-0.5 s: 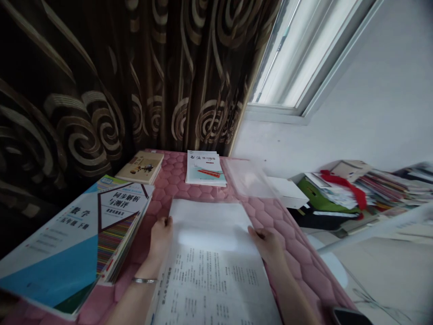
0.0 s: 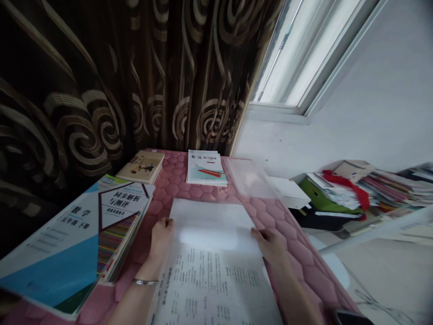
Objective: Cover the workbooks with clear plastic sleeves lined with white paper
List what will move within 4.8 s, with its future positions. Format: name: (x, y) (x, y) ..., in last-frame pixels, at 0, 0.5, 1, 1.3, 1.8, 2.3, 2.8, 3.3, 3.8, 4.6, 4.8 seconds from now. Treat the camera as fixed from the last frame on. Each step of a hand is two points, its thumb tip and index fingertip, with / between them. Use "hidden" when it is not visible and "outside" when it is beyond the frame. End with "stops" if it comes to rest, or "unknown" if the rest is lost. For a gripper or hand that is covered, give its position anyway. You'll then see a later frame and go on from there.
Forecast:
left hand: (170, 220)/(174, 227) (171, 217)/(174, 224) (170, 217)/(173, 225) (169, 217)/(173, 224) (172, 217)/(173, 226) (172, 216)/(173, 220) (171, 218)/(173, 221) (171, 215)/(169, 213) stops
right hand: (252, 228)/(253, 237) (250, 226)/(253, 239) (251, 228)/(252, 238) (251, 227)/(250, 236) (252, 226)/(251, 235) (254, 226)/(251, 233) (254, 225)/(251, 232) (253, 224)/(251, 231) (251, 223)/(250, 231) (253, 225)/(255, 225) (252, 226)/(255, 226)

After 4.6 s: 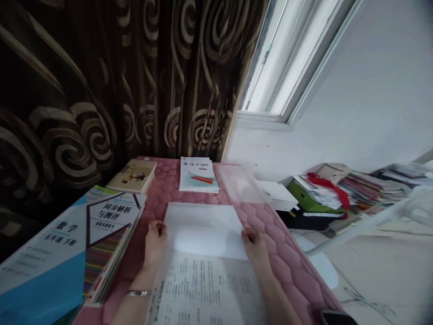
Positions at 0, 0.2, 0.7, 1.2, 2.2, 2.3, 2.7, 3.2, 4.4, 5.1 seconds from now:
brown and white Chinese workbook in clear plastic sleeve: (205, 262) (205, 263) (206, 263) (201, 273) (201, 269) (201, 267) (199, 261) (200, 261) (203, 261) (206, 253)
left hand: (163, 226)/(162, 224) (165, 226)/(161, 224) (166, 227)/(164, 223) outside/(229, 315) (195, 240)/(194, 222) (193, 238)/(192, 220) (202, 217)/(195, 202) (195, 218)/(195, 203) (181, 238)/(180, 223) (181, 238)/(181, 223)
right hand: (244, 231)/(246, 232) (243, 232)/(246, 232) (242, 232)/(244, 232) (243, 234)/(242, 229) (208, 241)/(210, 226) (210, 240)/(212, 226) (211, 241)/(212, 226) (186, 212)/(189, 201) (215, 212)/(221, 206) (169, 199)/(179, 199)

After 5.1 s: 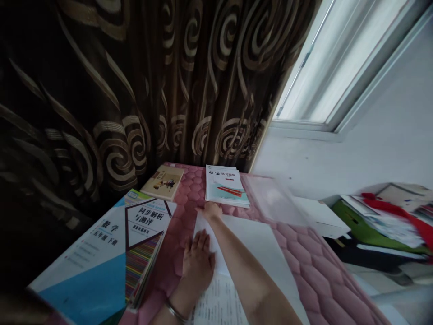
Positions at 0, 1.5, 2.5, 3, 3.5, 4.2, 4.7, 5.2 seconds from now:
brown and white Chinese workbook in clear plastic sleeve: (237, 275) (237, 286) (232, 284) (232, 287) (232, 284) (238, 286) (234, 286) (237, 293)
left hand: (210, 253)/(209, 235) (209, 251)/(209, 235) (289, 279)/(275, 251) (287, 278)/(273, 249) (289, 279)/(273, 252) (220, 227)/(216, 212) (216, 226)/(216, 211) (216, 246)/(213, 231)
right hand: (196, 207)/(204, 208) (262, 256)/(264, 242) (267, 224)/(278, 231) (277, 252)/(283, 253) (268, 225)/(277, 231) (267, 224)/(269, 226) (250, 230)/(251, 222) (259, 233)/(261, 227)

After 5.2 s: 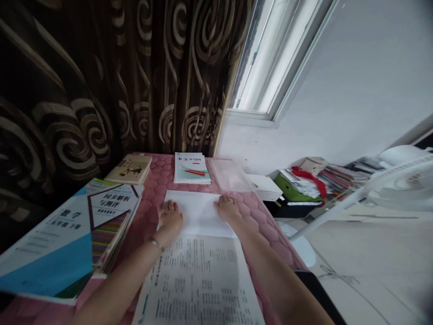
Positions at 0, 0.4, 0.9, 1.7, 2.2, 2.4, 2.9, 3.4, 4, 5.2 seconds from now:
brown and white Chinese workbook in clear plastic sleeve: (199, 248) (195, 247) (203, 243) (211, 238) (188, 238) stops
left hand: (182, 216)/(180, 207) (213, 319)/(218, 310) (209, 316)/(206, 316) (157, 224)/(162, 221) (159, 226)/(162, 227) (152, 222)/(158, 223) (156, 236)/(163, 221) (158, 237)/(163, 225) (161, 235)/(163, 224) (156, 231)/(163, 225)
right hand: (216, 202)/(219, 198) (201, 198)/(201, 192) (214, 197)/(216, 199) (260, 230)/(265, 237) (213, 225)/(204, 221) (186, 246)/(183, 231) (185, 251)/(183, 231) (168, 211)/(165, 204) (191, 206)/(195, 198) (188, 271)/(196, 245)

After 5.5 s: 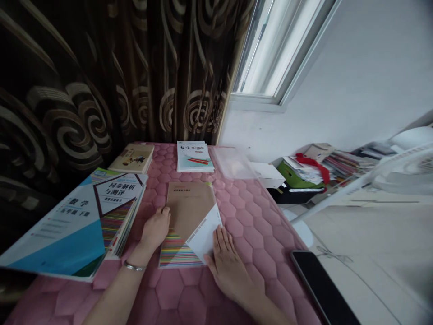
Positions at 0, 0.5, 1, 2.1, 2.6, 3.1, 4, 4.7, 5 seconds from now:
brown and white Chinese workbook in clear plastic sleeve: (191, 222) (193, 220) (193, 221) (199, 229) (202, 230) (200, 209) stops
left hand: (167, 215)/(168, 211) (169, 215)/(168, 211) (166, 222)/(163, 214) (223, 217)/(221, 212) (183, 208)/(178, 205) (173, 198)/(171, 193) (192, 213)/(193, 200) (181, 236)/(190, 232) (187, 247)/(194, 241)
right hand: (206, 254)/(212, 232) (199, 193)/(203, 184) (203, 206)/(200, 198) (210, 197)/(205, 200) (217, 202)/(213, 207) unknown

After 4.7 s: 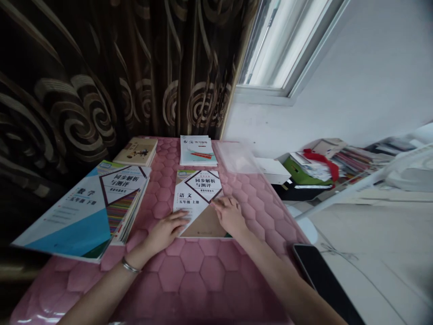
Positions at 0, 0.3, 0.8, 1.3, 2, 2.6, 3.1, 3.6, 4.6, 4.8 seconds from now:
brown and white Chinese workbook in clear plastic sleeve: (200, 201) (201, 203) (201, 202) (201, 203) (201, 203) (201, 203) (200, 202) (202, 202) (197, 199) (200, 192)
left hand: (183, 226)/(192, 224) (188, 237)/(196, 231) (181, 238)/(185, 236) (170, 240)/(177, 236) (187, 240)/(192, 238) (169, 237)/(173, 238) (169, 238)/(173, 240) (173, 220)/(174, 214) (168, 181)/(168, 178) (173, 173)/(174, 170)
right hand: (219, 209)/(212, 202) (198, 239)/(197, 232) (208, 238)/(208, 239) (232, 239)/(228, 239) (195, 243)/(195, 237) (227, 237)/(224, 238) (234, 238)/(227, 239) (218, 211)/(217, 214) (230, 192)/(233, 194) (231, 197)/(234, 201)

